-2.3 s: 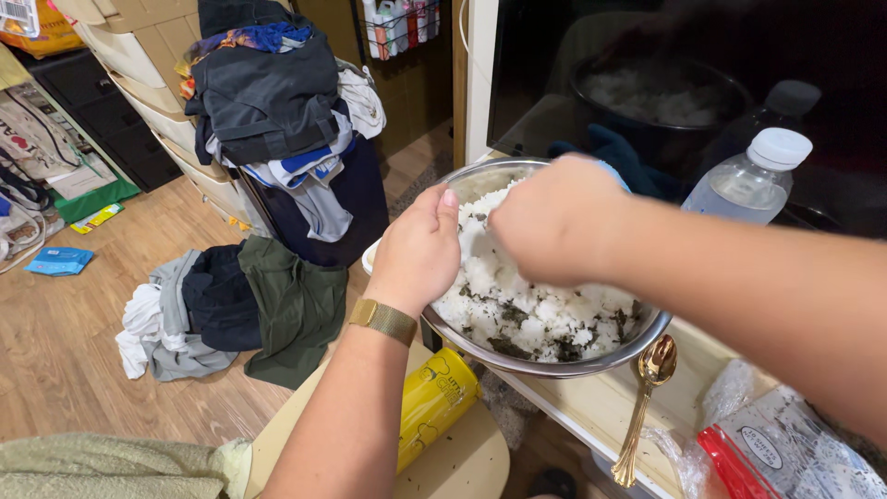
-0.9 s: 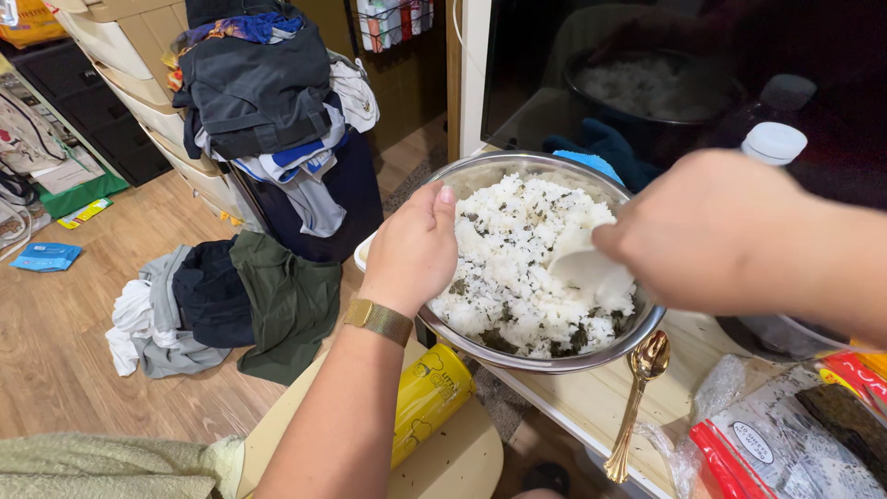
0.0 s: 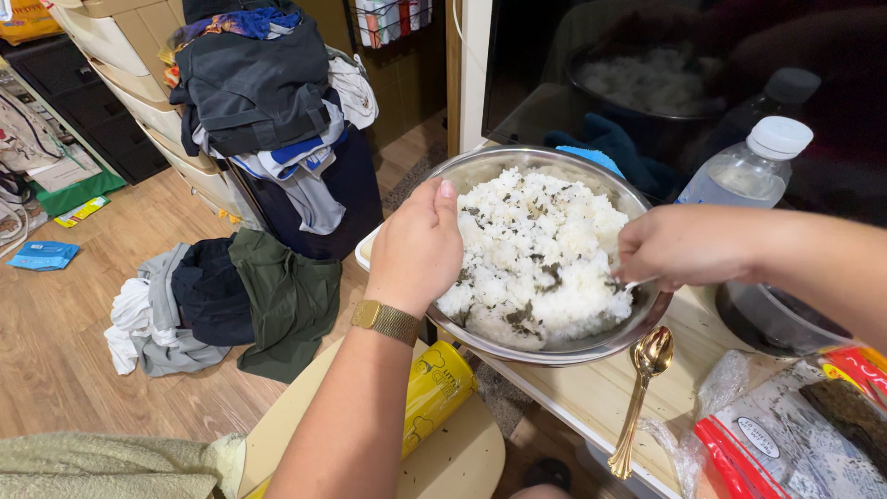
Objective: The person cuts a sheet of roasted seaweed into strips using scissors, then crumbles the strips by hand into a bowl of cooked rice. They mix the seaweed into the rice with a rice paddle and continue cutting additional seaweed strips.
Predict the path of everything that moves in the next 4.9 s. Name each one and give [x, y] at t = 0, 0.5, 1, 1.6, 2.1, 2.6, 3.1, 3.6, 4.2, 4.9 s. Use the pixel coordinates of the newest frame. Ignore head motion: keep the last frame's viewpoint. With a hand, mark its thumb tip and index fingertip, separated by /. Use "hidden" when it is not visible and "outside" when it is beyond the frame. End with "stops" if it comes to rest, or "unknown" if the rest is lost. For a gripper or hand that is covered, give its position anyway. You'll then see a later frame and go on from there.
white plastic rice paddle: [619, 284] [539, 202] [524, 237] [512, 235] [542, 230] [566, 240] [589, 248] [609, 256] [572, 187] [522, 218]
steel bowl of rice: [541, 255] [536, 249] [541, 250] [541, 249] [538, 246] [534, 248] [537, 249] [538, 249] [528, 238] [528, 243]
left hand: [447, 187]/[444, 182] [448, 186]/[442, 179] [443, 183]/[439, 178] [442, 182]/[438, 179] [445, 181]/[442, 182] [446, 184]/[444, 184] [449, 184]/[445, 181] [450, 186]/[450, 192] [518, 238]/[471, 171] [456, 194]/[430, 155]
right hand: [604, 280]/[630, 288] [582, 188]/[606, 202] [552, 231]/[562, 235] [547, 240]/[559, 242] [588, 222]/[593, 218] [568, 291]/[570, 271] [619, 259]/[617, 252] [608, 267]/[640, 263] [595, 202]/[626, 184] [580, 235]/[558, 224]

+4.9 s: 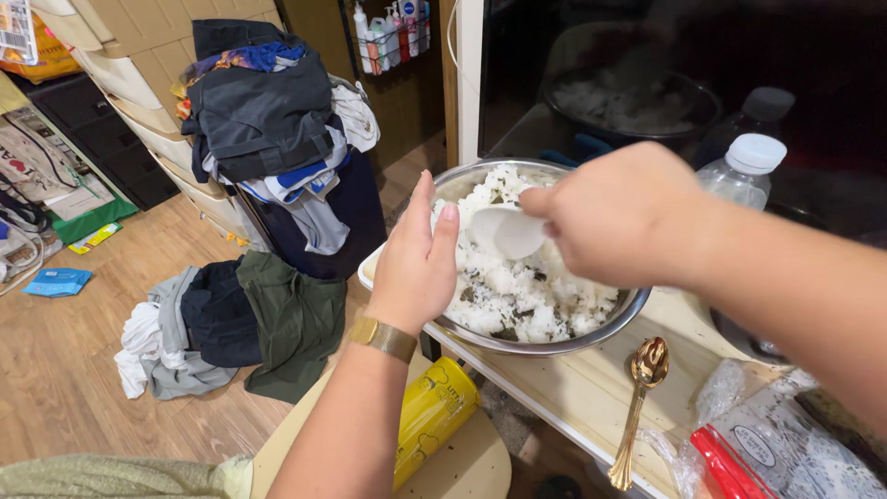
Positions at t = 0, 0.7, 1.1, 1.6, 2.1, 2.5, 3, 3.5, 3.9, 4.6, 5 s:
white plastic rice paddle: [513, 230] [587, 277] [587, 277] [587, 277] [587, 277] [587, 277] [587, 277] [587, 277] [587, 277] hidden hidden
blue-handled scissors: hidden outside outside outside outside outside outside [706, 239] [671, 343] [576, 307] [572, 305]
long roasted seaweed strip: [848, 427] [848, 427] [848, 427] outside outside outside outside [749, 224] [561, 260] [550, 275] [538, 265]
left hand: [448, 209]/[423, 173] [697, 373]/[686, 328] [853, 403]/[791, 389] [867, 398]/[806, 369] outside/[880, 378] outside [736, 274]/[849, 276] [614, 220]/[657, 227] [506, 247]/[529, 261] [508, 255]/[514, 280] [499, 250]/[507, 276]
right hand: [567, 246]/[547, 235] outside outside outside outside outside [856, 421]/[870, 385] [680, 298]/[648, 282] [645, 354]/[647, 365] [577, 312]/[557, 350] [574, 310]/[554, 347]

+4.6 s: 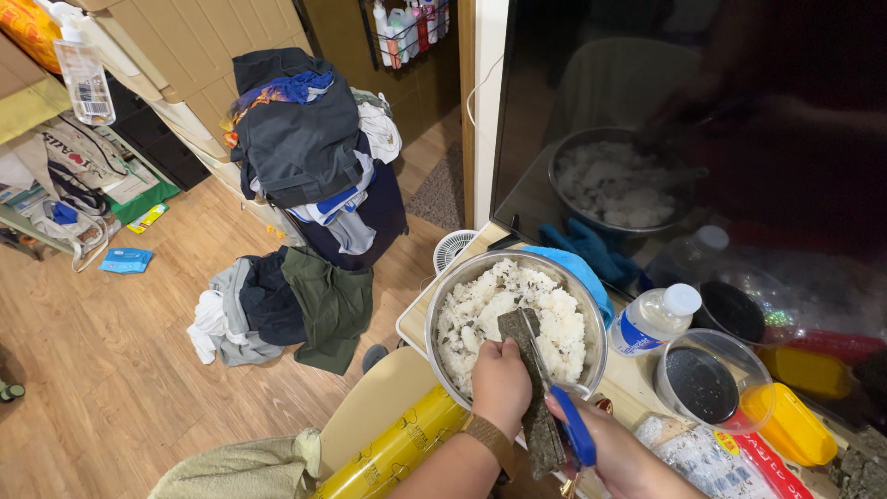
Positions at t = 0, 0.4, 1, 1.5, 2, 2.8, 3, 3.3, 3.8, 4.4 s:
blue-handled scissors: [553, 392] [550, 389] [549, 381] [545, 384] [543, 379] [549, 369] [633, 416] outside outside outside
long roasted seaweed strip: [532, 391] [527, 383] [530, 388] [530, 391] [529, 394] [508, 383] [502, 362] [725, 471] outside outside
left hand: [509, 339]/[513, 353] [502, 333]/[508, 348] [508, 336]/[511, 348] [509, 340]/[512, 352] [512, 344]/[513, 355] [494, 336]/[504, 343] [507, 317]/[519, 326] [839, 421]/[832, 416] outside outside/[669, 498]
right hand: [554, 395]/[539, 416] [553, 391]/[537, 414] [552, 384]/[535, 400] [554, 394]/[535, 392] [543, 383]/[535, 407] [538, 374]/[541, 401] [631, 438]/[627, 447] outside outside outside

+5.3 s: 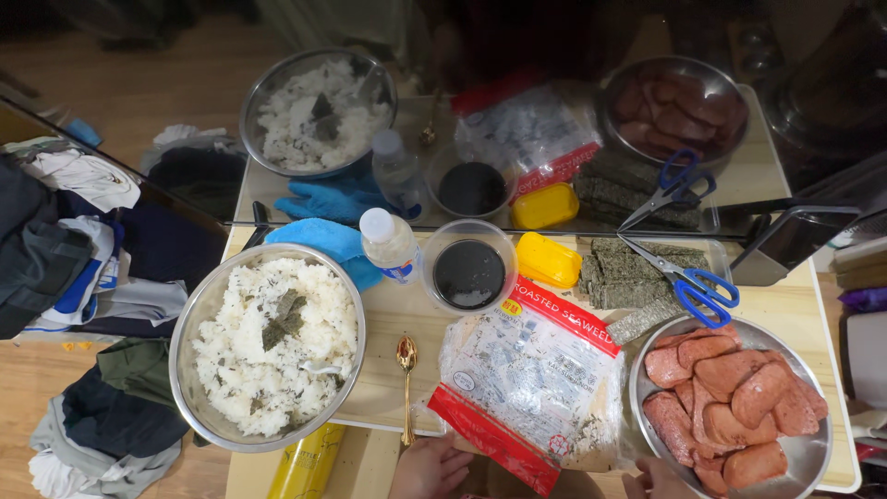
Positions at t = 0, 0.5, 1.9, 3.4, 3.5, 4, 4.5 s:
red and clear roasted seaweed bag: [527, 381] [527, 381] [529, 412] [110, 317] [104, 312] [133, 264] [178, 277]
plastic-wrapped wooden cutting board: [538, 395] [537, 404] [527, 440] outside outside outside outside
small blue and white desiccant packet: hidden hidden hidden [240, 338] [272, 329] [303, 327] [303, 327]
left hand: [448, 431]/[456, 434] [454, 439]/[457, 445] [461, 489]/[470, 459] [28, 474]/[62, 453] [20, 476]/[40, 451] [31, 479]/[24, 454] outside
right hand: [617, 465]/[634, 448] [606, 461]/[634, 457] [568, 330]/[571, 329] [160, 224]/[160, 225] [167, 215]/[163, 218] [178, 193]/[173, 194] [223, 208]/[220, 210]

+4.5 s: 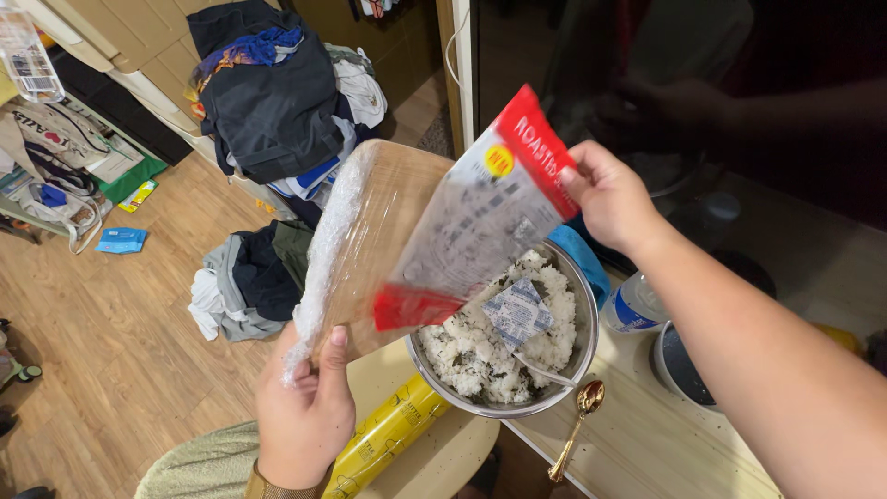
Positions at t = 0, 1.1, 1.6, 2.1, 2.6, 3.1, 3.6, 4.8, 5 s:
red and clear roasted seaweed bag: [478, 215] [502, 195] [523, 192] [520, 188] [589, 205] [528, 196] [530, 199] stops
plastic-wrapped wooden cutting board: [381, 249] [377, 232] [352, 249] [321, 393] [596, 487] [731, 493] [705, 457] [669, 442] [669, 442]
left hand: [340, 338]/[331, 306] [335, 324]/[323, 289] [313, 336]/[325, 326] [266, 485]/[249, 427] outside/[490, 489] outside/[651, 495] outside/[606, 484] [457, 258]/[460, 256] [469, 266]/[470, 266]
right hand: [555, 180]/[551, 180] [591, 171]/[587, 176] [622, 168]/[614, 171] [625, 167]/[618, 170] [632, 167]/[627, 169] [630, 176]/[624, 180] [636, 181]/[628, 183] [624, 192]/[616, 192] [625, 191]/[619, 191]

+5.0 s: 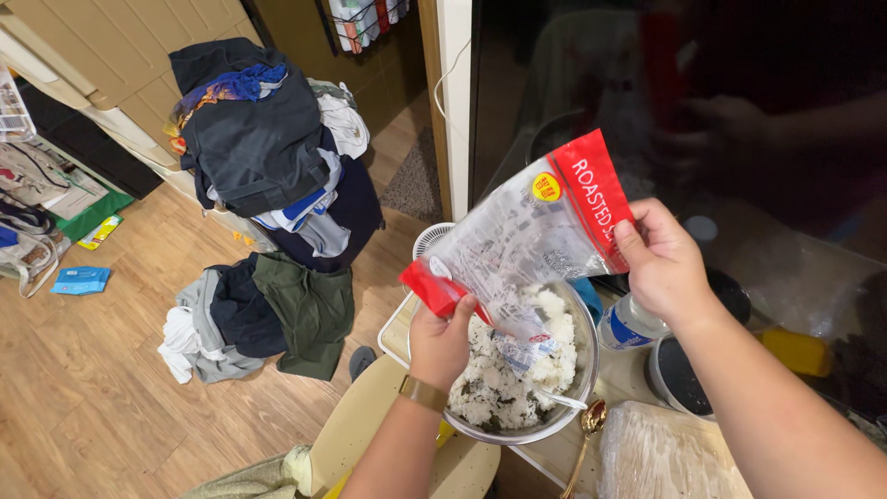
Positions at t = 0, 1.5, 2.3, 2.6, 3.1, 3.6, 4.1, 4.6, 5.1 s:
red and clear roasted seaweed bag: [520, 233] [512, 304] [515, 304] [512, 300] [487, 257] [497, 288] [520, 300] [513, 298] [497, 315]
left hand: [470, 297]/[471, 297] [461, 329]/[493, 315] [464, 334]/[472, 333] [453, 322]/[461, 318] [417, 266]/[425, 262] [427, 290]/[440, 276] [435, 304]/[448, 291] [430, 307]/[438, 288] [435, 287]/[447, 271]
right hand: [619, 222]/[612, 221] [645, 282]/[627, 270] [626, 274]/[626, 273] [628, 271]/[627, 273] [631, 248]/[631, 220] [532, 292]/[544, 271] [541, 251]/[521, 238] [549, 258]/[529, 259] [537, 260]/[526, 260]

